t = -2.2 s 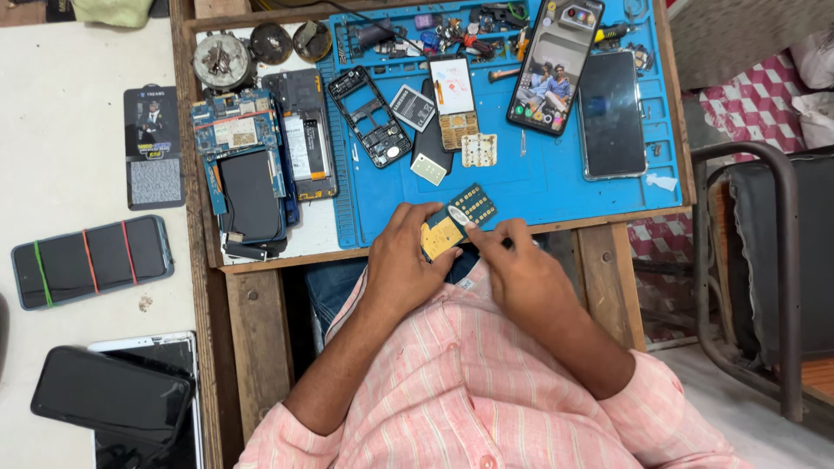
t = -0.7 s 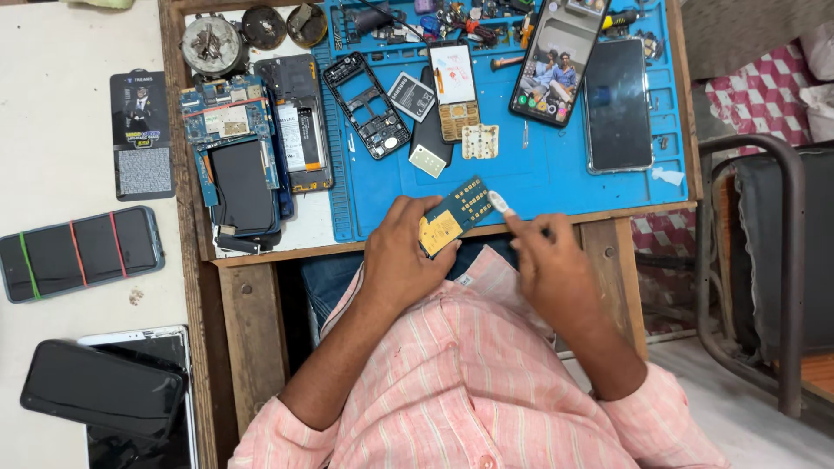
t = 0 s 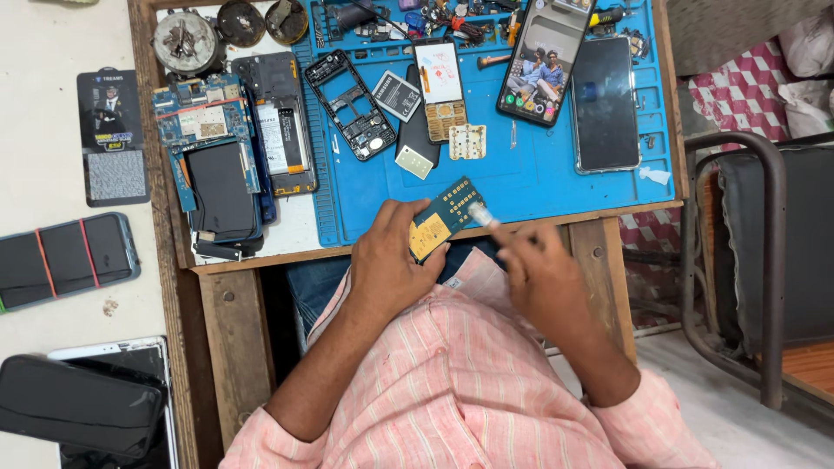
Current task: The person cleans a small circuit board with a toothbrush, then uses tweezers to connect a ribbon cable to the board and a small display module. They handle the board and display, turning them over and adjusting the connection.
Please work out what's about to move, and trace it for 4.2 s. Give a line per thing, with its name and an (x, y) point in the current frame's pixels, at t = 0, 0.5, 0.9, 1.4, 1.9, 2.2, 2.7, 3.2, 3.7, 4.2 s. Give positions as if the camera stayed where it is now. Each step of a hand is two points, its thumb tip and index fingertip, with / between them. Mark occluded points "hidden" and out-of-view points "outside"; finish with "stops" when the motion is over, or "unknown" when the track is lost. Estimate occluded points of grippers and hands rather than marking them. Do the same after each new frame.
white and green toothbrush: (495, 229) (496, 223) (488, 212) (472, 228) (488, 210) (491, 208) (469, 221) (479, 216) (498, 232) (562, 214)
right hand: (503, 256)/(491, 230) (504, 249)/(482, 217) (500, 242)/(480, 210) (489, 256)/(474, 224) (498, 240)/(484, 211) (496, 235)/(482, 208) (477, 244)/(464, 217) (496, 244)/(476, 213) (502, 252)/(484, 222) (549, 223)/(547, 187)

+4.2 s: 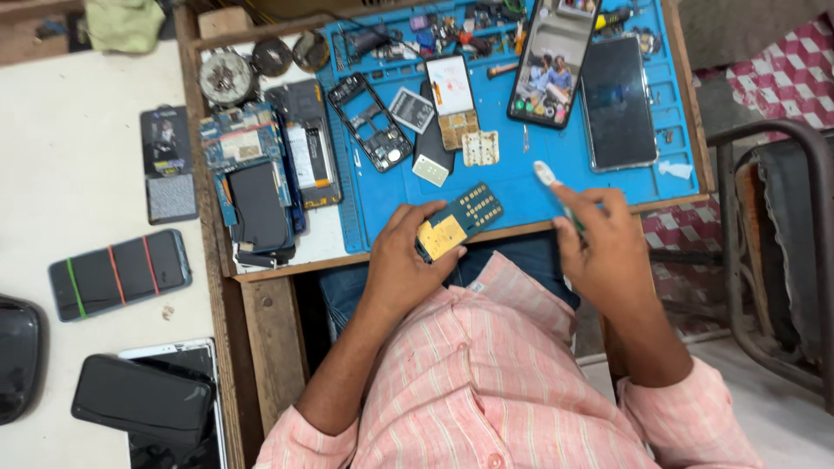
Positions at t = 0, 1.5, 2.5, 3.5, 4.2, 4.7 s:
white and green toothbrush: (568, 208) (533, 188) (541, 188) stops
small green circuit board: (460, 220) (386, 206) (367, 212) (377, 228) (383, 210) (407, 199)
small white-backed display module: (451, 85) (451, 85) (420, 81) (413, 186) (453, 169) (446, 173)
black phone front housing: (453, 102) (453, 102) (428, 99) (425, 201) (456, 184) (454, 189)
phone keypad: (459, 129) (459, 129) (442, 126) (447, 228) (465, 219) hidden
left hand: (460, 250)/(444, 201) (372, 228)/(365, 191) (339, 208)/(339, 182) (385, 206)/(390, 180) (419, 207)/(395, 170) (445, 203)/(418, 158)
right hand: (561, 219)/(555, 185) (501, 214)/(496, 187) (421, 143)/(445, 88) (432, 251)/(454, 202) (465, 203)/(478, 170) (449, 224)/(460, 194)

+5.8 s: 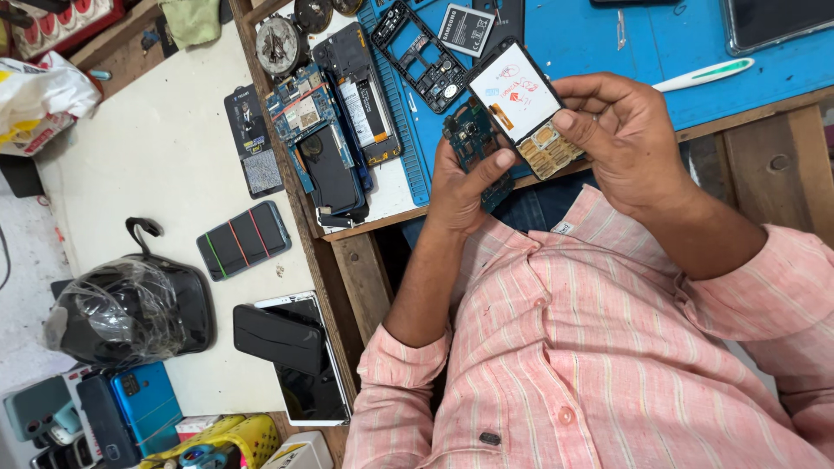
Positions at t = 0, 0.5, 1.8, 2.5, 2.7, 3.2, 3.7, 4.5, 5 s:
small green circuit board: (477, 149) (469, 150) (428, 129) (433, 133) (432, 133) (440, 132) (448, 130) (458, 131) (461, 131)
small white-backed display module: (515, 92) (496, 99) (459, 117) (463, 125) (464, 128) (468, 129) (481, 129) (489, 132) (491, 131)
black phone front housing: (525, 109) (507, 114) (464, 138) (465, 146) (465, 148) (470, 150) (482, 149) (488, 152) (490, 151)
phone keypad: (549, 150) (531, 149) (472, 177) (467, 186) (469, 189) (472, 191) (481, 189) (486, 192) (490, 189)
small thin metal blade tool: (620, 29) (620, 29) (608, 32) (605, 39) (586, 45) (526, 63) (462, 91) stops
left hand: (511, 154)/(501, 125) (509, 154)/(491, 113) (422, 134)/(466, 101) (423, 138)/(475, 108) (425, 140)/(474, 107) (431, 139)/(479, 107) (443, 134)/(495, 116) (454, 140)/(500, 120) (461, 142)/(495, 113)
right hand: (558, 118)/(551, 92) (536, 135)/(533, 93) (625, 43)/(631, 35) (628, 40)/(623, 26) (626, 43)/(618, 24) (543, 65)/(531, 53) (489, 97)/(475, 79) (493, 99)/(483, 83) (493, 101)/(486, 89)

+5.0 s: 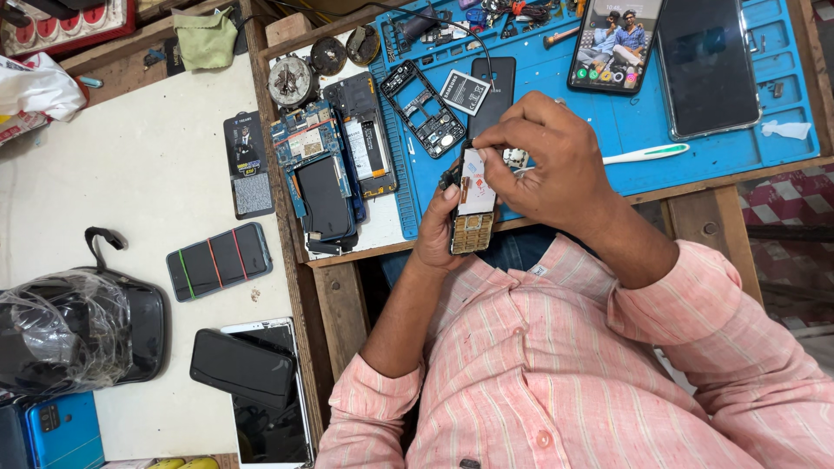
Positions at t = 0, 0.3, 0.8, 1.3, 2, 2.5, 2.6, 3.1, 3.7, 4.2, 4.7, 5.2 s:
small green circuit board: (451, 179) (450, 177) (450, 178) (455, 178) (453, 178) (444, 171) (443, 168) (440, 167) (451, 161) (460, 156) (472, 100) (437, 183)
small white-backed display module: (477, 181) (476, 181) (476, 182) (480, 183) (482, 182) (477, 176) (476, 174) (471, 172) (486, 163) (599, 133) (667, 125) (578, 126)
black phone front housing: (474, 198) (474, 198) (473, 198) (478, 199) (476, 199) (471, 193) (471, 191) (468, 190) (488, 183) (486, 176) (492, 105) (481, 124)
phone keypad: (472, 232) (469, 231) (469, 231) (474, 230) (463, 231) (461, 227) (458, 226) (464, 229) (505, 232) (497, 230) (498, 209) (498, 209)
small thin metal blade tool: (469, 145) (468, 145) (469, 146) (473, 149) (477, 146) hidden hidden hidden hidden hidden (562, 127) (562, 127)
left hand: (450, 188)/(481, 167) (449, 186)/(483, 173) (449, 186)/(483, 171) (455, 186)/(484, 153) (453, 179)/(492, 168) (443, 172)/(490, 169) (440, 172)/(486, 167) (443, 175)/(487, 169) (462, 169)/(486, 149) (479, 150)/(488, 129) (509, 134)/(459, 66) (396, 142)/(447, 108)
right hand: (487, 154)/(484, 144) (486, 154)/(481, 141) (490, 154)/(483, 143) (489, 156)/(486, 143) (490, 145)/(486, 138) (492, 138)/(487, 133) (494, 137)/(488, 134) (556, 110)/(553, 103) (492, 214)/(495, 124) (630, 167)/(559, 110) (738, 150)/(608, 115) (575, 170)/(578, 102)

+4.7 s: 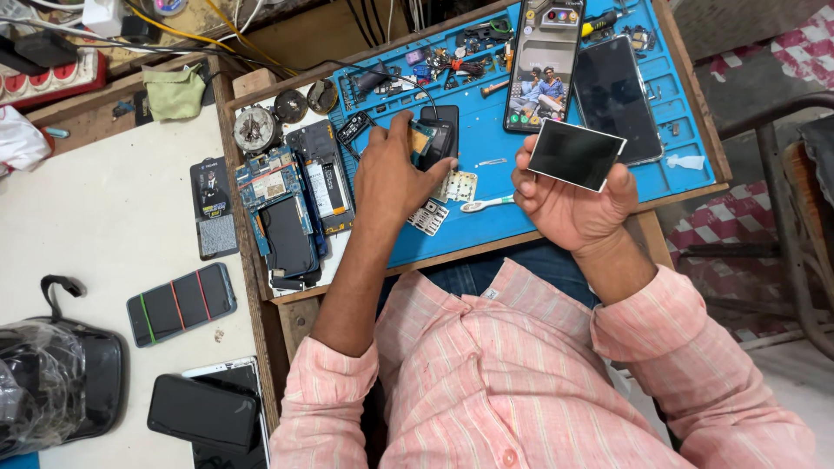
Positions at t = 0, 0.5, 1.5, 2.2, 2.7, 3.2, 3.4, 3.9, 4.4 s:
small green circuit board: (420, 141) (393, 213) (428, 229) (450, 220) (473, 210) (484, 237) (496, 248) (489, 251) (503, 212)
small white-backed display module: (576, 155) (507, 159) (516, 166) (504, 169) (475, 164) (449, 210) (464, 225) (455, 242) (426, 240)
black phone front housing: (435, 143) (423, 158) stops
left hand: (454, 169)/(407, 113) (352, 178)/(397, 148) (431, 217)/(445, 165) (454, 214)/(457, 195) (478, 213)/(455, 195) (435, 196)/(481, 184) (441, 220)/(487, 189) (446, 250)/(453, 218) (423, 214)/(419, 215)
right hand: (629, 172)/(530, 149) (508, 195)/(507, 139) (503, 200)/(523, 140) (501, 187)/(517, 140) (491, 203)/(484, 199) (496, 205)/(479, 206) (504, 212)/(476, 203) (494, 215)/(468, 221) (515, 179)/(495, 188)

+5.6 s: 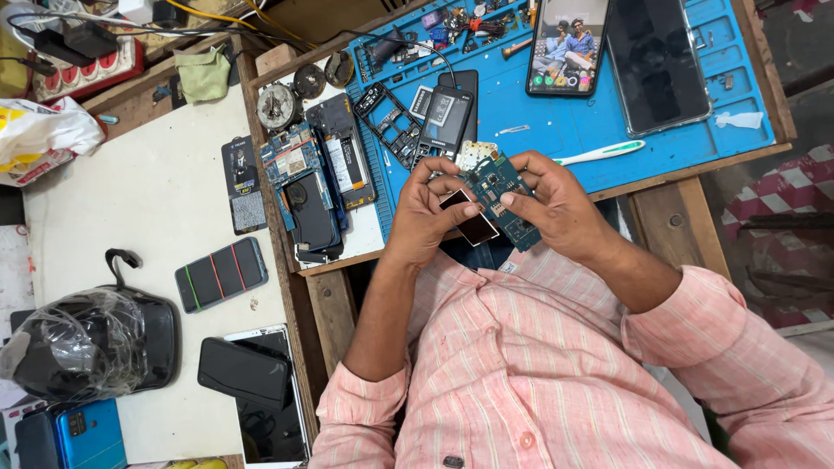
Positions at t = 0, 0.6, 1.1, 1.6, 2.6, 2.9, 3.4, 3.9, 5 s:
small green circuit board: (506, 201) (511, 196) (518, 195) (526, 194) (522, 193) (522, 194) (510, 195) (508, 197) (503, 198)
small white-backed display module: (469, 218) (464, 216) (468, 233) (466, 242) (485, 282) (468, 247) (457, 214) (457, 215) (464, 211)
left hand: (474, 208)/(455, 172) (474, 204)/(452, 164) (478, 222)/(463, 189) (478, 230)/(476, 212) (506, 296)/(493, 268) (484, 250)/(471, 231) (473, 215)/(459, 194) (473, 215)/(463, 197) (476, 209)/(457, 185)
right hand: (502, 199)/(497, 179) (500, 207)/(510, 136) (500, 208)/(507, 143) (522, 198)/(511, 137) (523, 187)/(511, 140) (527, 185)/(512, 139) (513, 188)/(509, 141) (507, 189)/(506, 143) (504, 192)/(503, 145)

